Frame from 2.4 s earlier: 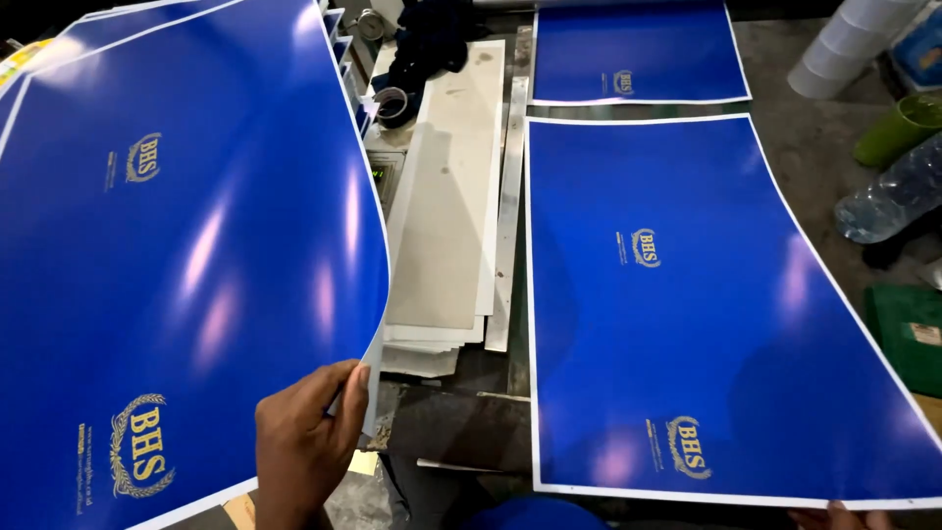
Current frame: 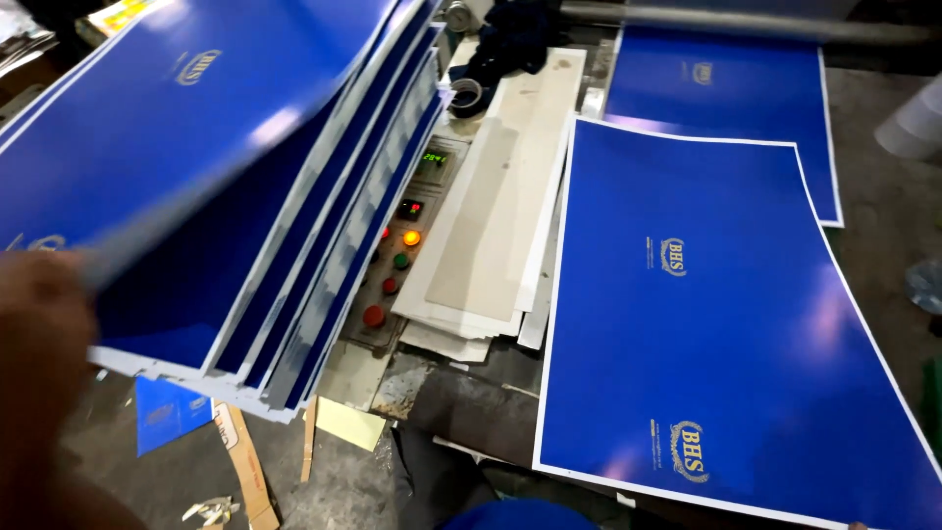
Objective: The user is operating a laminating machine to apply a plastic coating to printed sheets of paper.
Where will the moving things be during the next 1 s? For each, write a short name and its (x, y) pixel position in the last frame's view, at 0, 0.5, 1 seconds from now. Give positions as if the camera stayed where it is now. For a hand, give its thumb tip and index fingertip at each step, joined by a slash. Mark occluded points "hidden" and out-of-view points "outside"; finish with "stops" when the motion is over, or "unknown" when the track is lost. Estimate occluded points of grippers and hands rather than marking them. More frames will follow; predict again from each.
blue BHS printed sheet: (169, 118) (288, 163) (306, 169)
left hand: (152, 326)/(138, 324) (416, 336)/(405, 328) (489, 334)/(481, 323)

